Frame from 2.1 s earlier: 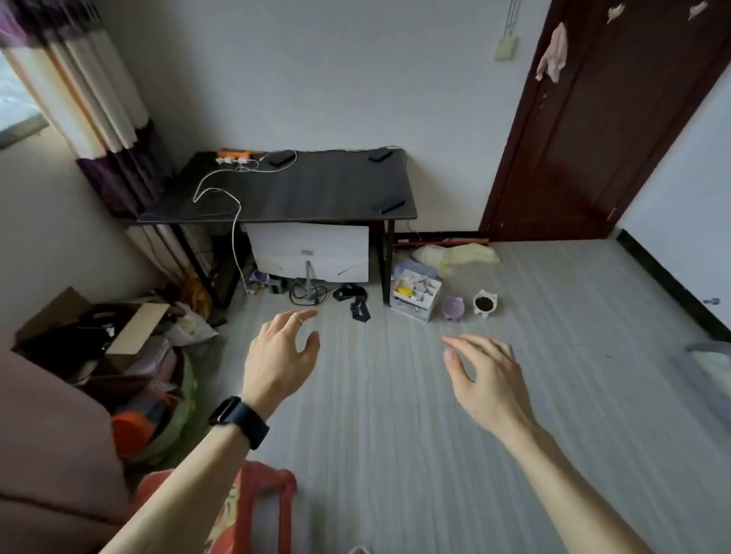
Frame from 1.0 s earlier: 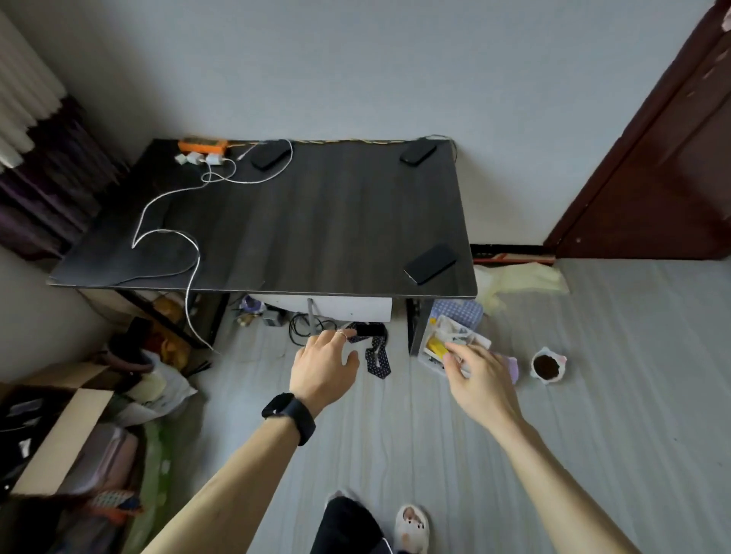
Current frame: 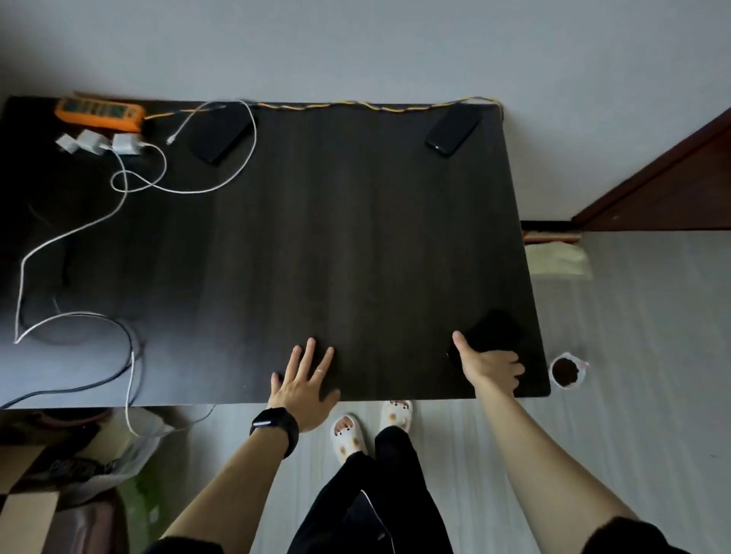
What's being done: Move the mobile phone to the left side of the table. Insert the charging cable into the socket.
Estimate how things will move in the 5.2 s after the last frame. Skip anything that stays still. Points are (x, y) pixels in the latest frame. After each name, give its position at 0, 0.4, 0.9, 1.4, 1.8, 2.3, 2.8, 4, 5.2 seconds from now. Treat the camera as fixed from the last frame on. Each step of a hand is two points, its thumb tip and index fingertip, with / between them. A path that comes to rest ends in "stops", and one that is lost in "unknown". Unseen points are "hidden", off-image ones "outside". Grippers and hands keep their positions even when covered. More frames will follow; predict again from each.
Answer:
black smartphone: (487, 337) (487, 343) (384, 360) (171, 410) outside outside outside outside outside
dark charging cable with small white plug: (123, 337) (123, 337) (123, 337) (123, 337) (123, 337) (123, 337) (123, 337) (112, 309) (73, 274)
long white charging cable with plug: (21, 320) (21, 320) (21, 320) (21, 320) (21, 320) (21, 320) (40, 347) (279, 234) (257, 276)
left hand: (338, 390)/(329, 347) (338, 389)/(328, 347) (348, 331)/(348, 321) (124, 415)/(132, 402) outside outside outside (74, 311)/(70, 304) (17, 249)/(28, 234)
right hand: (455, 337)/(507, 360) (457, 355)/(502, 357) (392, 370)/(388, 359) (223, 390)/(216, 381) (61, 430)/(58, 423) outside/(12, 404) (44, 342)/(62, 322) (202, 193)/(215, 162) (144, 258)/(147, 257)

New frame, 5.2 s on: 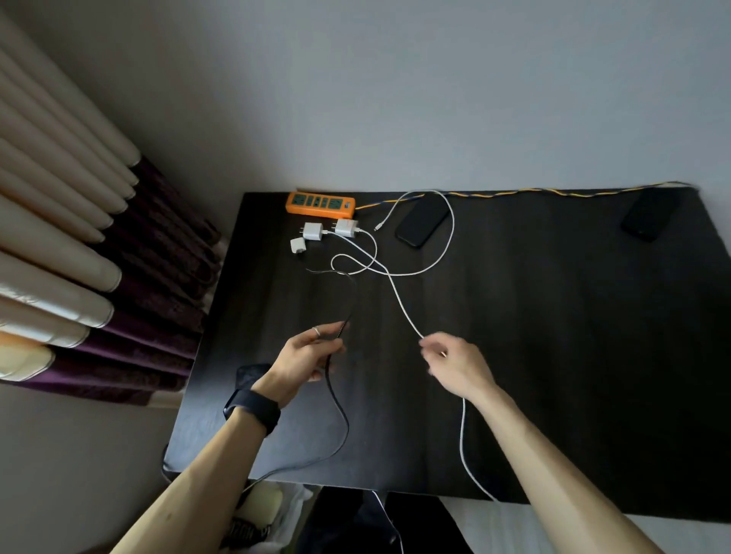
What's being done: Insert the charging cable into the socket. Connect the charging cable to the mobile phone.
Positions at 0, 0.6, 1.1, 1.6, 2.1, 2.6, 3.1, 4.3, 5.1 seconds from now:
dark charging cable with small white plug: (330, 354) (331, 353) (301, 347) (314, 332) (319, 291) (324, 274) (309, 269) (258, 349) (233, 419)
long white charging cable with plug: (434, 348) (424, 317) stops
left hand: (338, 343)/(345, 329) (274, 324)/(282, 331) (285, 328)/(289, 321) (285, 331)/(295, 321) (278, 271)/(268, 250) (285, 270)/(270, 248) (285, 272)/(271, 250) (229, 356)/(224, 351) (211, 391)/(213, 395)
right hand: (425, 350)/(419, 347) (308, 338)/(298, 341) (320, 332)/(323, 340) (319, 280)/(326, 285) (293, 205)/(301, 203) (298, 196)/(305, 189) (297, 202)/(299, 189) (271, 309)/(292, 315) (246, 462)/(241, 477)

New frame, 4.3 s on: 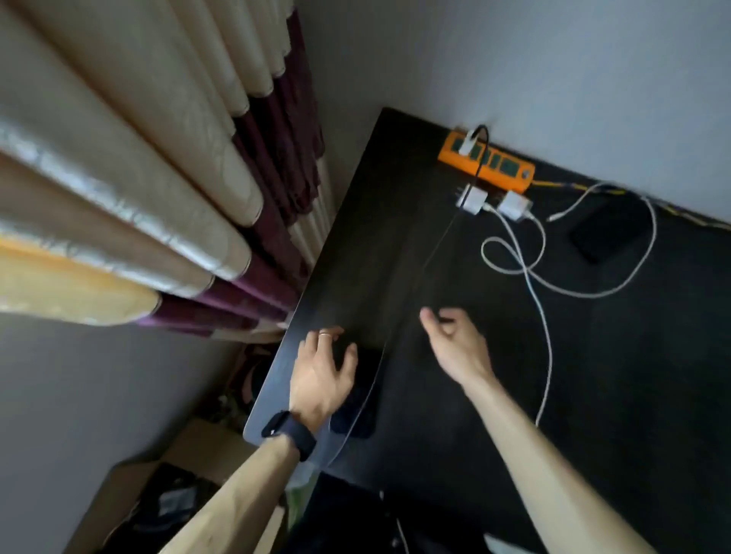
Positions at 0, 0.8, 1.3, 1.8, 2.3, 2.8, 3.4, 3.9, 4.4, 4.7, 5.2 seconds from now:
dark charging cable with small white plug: (386, 348) (383, 465) outside outside outside outside outside outside outside outside outside
left hand: (351, 347)/(339, 334) (365, 424)/(369, 432) outside outside outside/(232, 525) outside/(237, 542) outside (209, 545)/(207, 541) outside outside outside
right hand: (424, 308)/(434, 316) (390, 524)/(381, 541) outside outside outside outside outside outside outside outside outside

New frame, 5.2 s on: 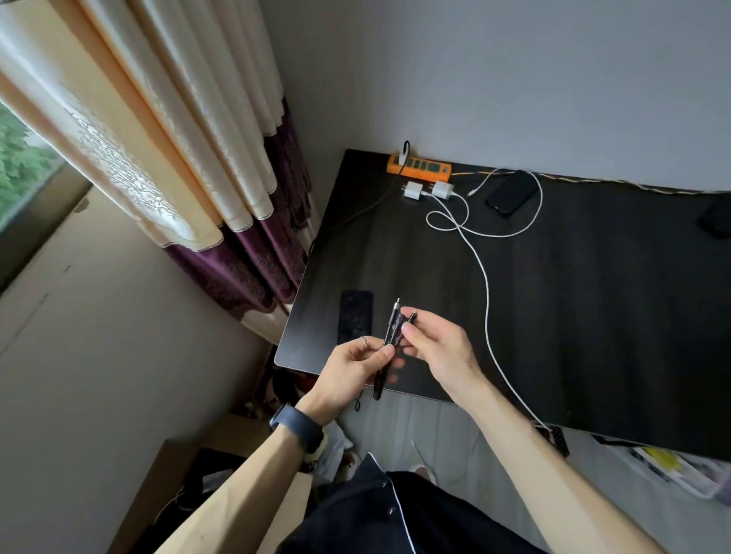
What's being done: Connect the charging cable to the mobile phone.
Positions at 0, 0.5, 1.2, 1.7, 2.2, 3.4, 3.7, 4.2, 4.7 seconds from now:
black smartphone: (355, 319) (355, 319) (357, 309) (384, 325) (383, 338) (384, 328) (397, 331) (402, 330) (398, 321)
dark charging cable with small white plug: (391, 339) (405, 403) (404, 392) (404, 399) (400, 397) (414, 385) stops
left hand: (391, 348)/(394, 355) (339, 402)/(323, 413) (371, 336)/(353, 303) (395, 321)/(392, 325) (400, 332)/(372, 331) (381, 335)/(388, 332) (392, 337)/(398, 334) (397, 337)/(398, 323) (395, 331)/(375, 304)
right hand: (405, 328)/(398, 311) (412, 352)/(407, 351) (411, 367)/(410, 371) (427, 352)/(424, 360) (396, 358)/(403, 370) (435, 361)/(438, 358) (429, 361)/(432, 355) (432, 360)/(436, 359) (432, 360)/(437, 362)

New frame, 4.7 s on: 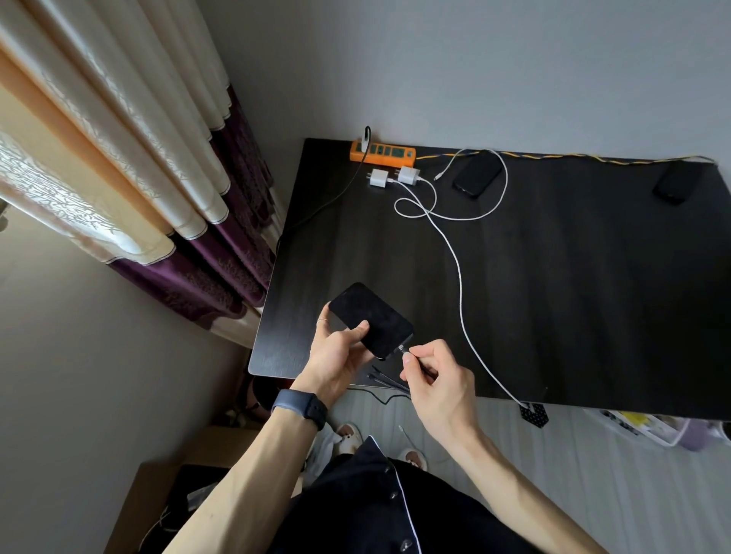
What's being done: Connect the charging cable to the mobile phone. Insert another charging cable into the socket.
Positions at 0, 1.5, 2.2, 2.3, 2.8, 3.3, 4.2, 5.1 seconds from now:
black smartphone: (371, 320) (311, 323) (297, 322) stops
dark charging cable with small white plug: (394, 383) (303, 223) stops
long white charging cable with plug: (460, 286) (460, 286) (460, 286) (460, 286) (460, 286) (460, 286) (431, 289) (484, 289)
left hand: (369, 331)/(346, 303) (320, 328)/(292, 301) (311, 340)/(296, 315) (311, 339)/(298, 314) (312, 332)/(300, 310) (313, 332)/(298, 307) (450, 265)/(452, 266) (408, 241)/(415, 258)
right hand: (409, 358)/(414, 360) (398, 379)/(399, 342) (398, 379)/(398, 341) (398, 379)/(398, 341) (398, 379)/(397, 342) (412, 339)/(418, 325) (461, 338)/(463, 344) (484, 260)/(470, 260)

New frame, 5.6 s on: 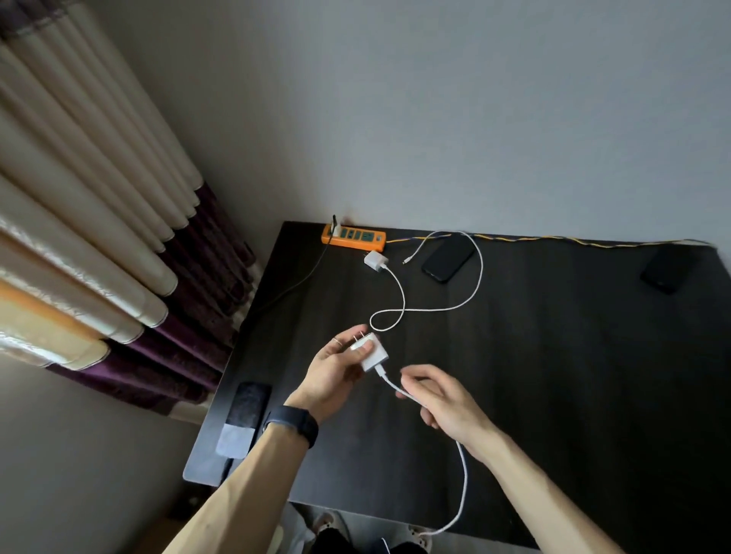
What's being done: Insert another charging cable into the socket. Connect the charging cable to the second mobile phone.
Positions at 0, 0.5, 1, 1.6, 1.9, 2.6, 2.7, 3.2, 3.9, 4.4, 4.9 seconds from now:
long white charging cable with plug: (423, 402) (396, 313) (395, 287) (393, 299) (380, 307) (379, 303) (372, 306) (370, 305) (370, 311) stops
left hand: (373, 345)/(370, 331) (352, 299)/(349, 292) (337, 304)/(327, 283) (337, 306)/(327, 284) (336, 305)/(326, 284) (338, 305)/(328, 284) (337, 305)/(327, 284) (338, 309)/(328, 288) (337, 304)/(328, 291) (443, 293)/(440, 267) (446, 276)/(439, 268)
right hand: (404, 377)/(400, 376) (375, 296)/(383, 299) (353, 247)/(365, 235) (348, 228)/(359, 220) (340, 230)/(351, 222) (342, 223)/(350, 213) (343, 222)/(349, 208) (341, 223)/(346, 214) (422, 327)/(442, 314) (461, 343)/(479, 331) (463, 346)/(480, 334)

